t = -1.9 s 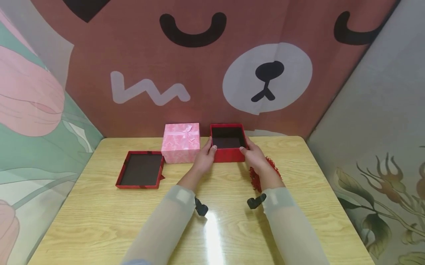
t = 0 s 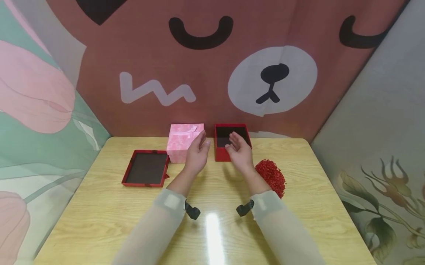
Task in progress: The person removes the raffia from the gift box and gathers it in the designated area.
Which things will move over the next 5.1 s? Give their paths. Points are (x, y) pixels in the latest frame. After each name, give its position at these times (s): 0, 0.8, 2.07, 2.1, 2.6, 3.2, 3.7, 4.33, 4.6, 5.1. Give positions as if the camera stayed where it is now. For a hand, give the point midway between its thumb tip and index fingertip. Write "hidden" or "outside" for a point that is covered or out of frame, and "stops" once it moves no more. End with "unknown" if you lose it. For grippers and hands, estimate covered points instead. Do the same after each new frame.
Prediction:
pink gift box base: (179, 156) (179, 156) (186, 156) (186, 156) (188, 158) (190, 162) (191, 168) (192, 175) (193, 180) (195, 189)
pink box lid with bow: (185, 137) (185, 137) (186, 138) (186, 137) (187, 139) (190, 142) (191, 148) (192, 154) (193, 159) (196, 166)
left hand: (209, 135) (180, 136) (172, 143) (171, 144) (173, 145) (175, 150) (176, 156) (178, 165) (178, 170) (180, 179)
right hand: (231, 139) (210, 143) (203, 145) (203, 145) (204, 147) (207, 152) (209, 157) (212, 165) (213, 169) (217, 178)

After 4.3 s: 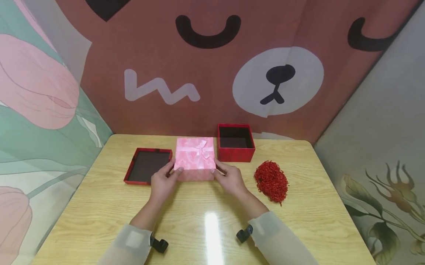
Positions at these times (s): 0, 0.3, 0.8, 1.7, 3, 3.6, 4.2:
pink gift box base: (195, 175) (197, 180) (199, 189) (209, 192) (217, 175) stops
pink box lid with bow: (195, 154) (196, 158) (199, 165) (210, 168) (214, 163) (210, 157) (206, 155)
left hand: (180, 164) (181, 169) (183, 179) (194, 182) (197, 176) (193, 170) (186, 169)
right hand: (214, 165) (216, 169) (220, 178) (231, 182) (236, 176) (234, 171) (230, 168)

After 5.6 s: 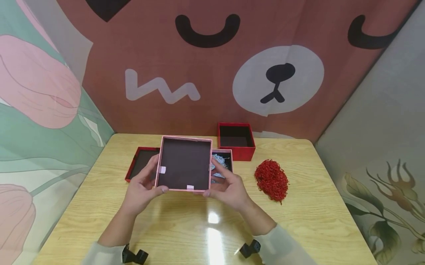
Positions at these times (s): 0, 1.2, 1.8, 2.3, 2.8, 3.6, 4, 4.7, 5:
pink box lid with bow: (185, 164) (157, 183) (146, 194) (139, 203) (135, 207) stops
left hand: (165, 172) (137, 194) (126, 205) (119, 214) (114, 218) (115, 216) (114, 216) (118, 204) (126, 199)
right hand: (210, 177) (181, 195) (169, 205) (161, 213) (155, 217) (153, 217) (155, 215) (161, 205) (167, 198)

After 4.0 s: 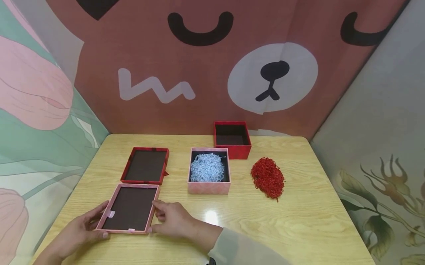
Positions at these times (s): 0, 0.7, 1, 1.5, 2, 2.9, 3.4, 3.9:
left hand: (110, 217) (113, 205) (122, 200) (139, 193) (153, 184) (188, 173) (195, 171) (196, 171)
right hand: (151, 216) (157, 205) (162, 198) (173, 192) (184, 183) (205, 166) (205, 164) (200, 163)

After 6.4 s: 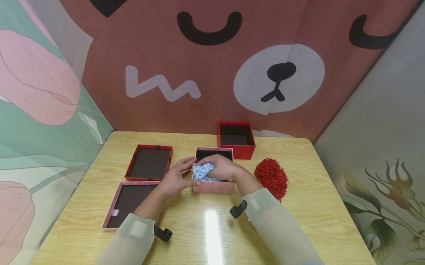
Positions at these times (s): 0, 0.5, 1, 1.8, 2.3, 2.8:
light blue raffia bunch: (204, 172) (210, 167) (218, 169) (239, 178) (251, 187) (255, 198)
right hand: (203, 171) (208, 164) (217, 162) (240, 170) (253, 179) (257, 190)

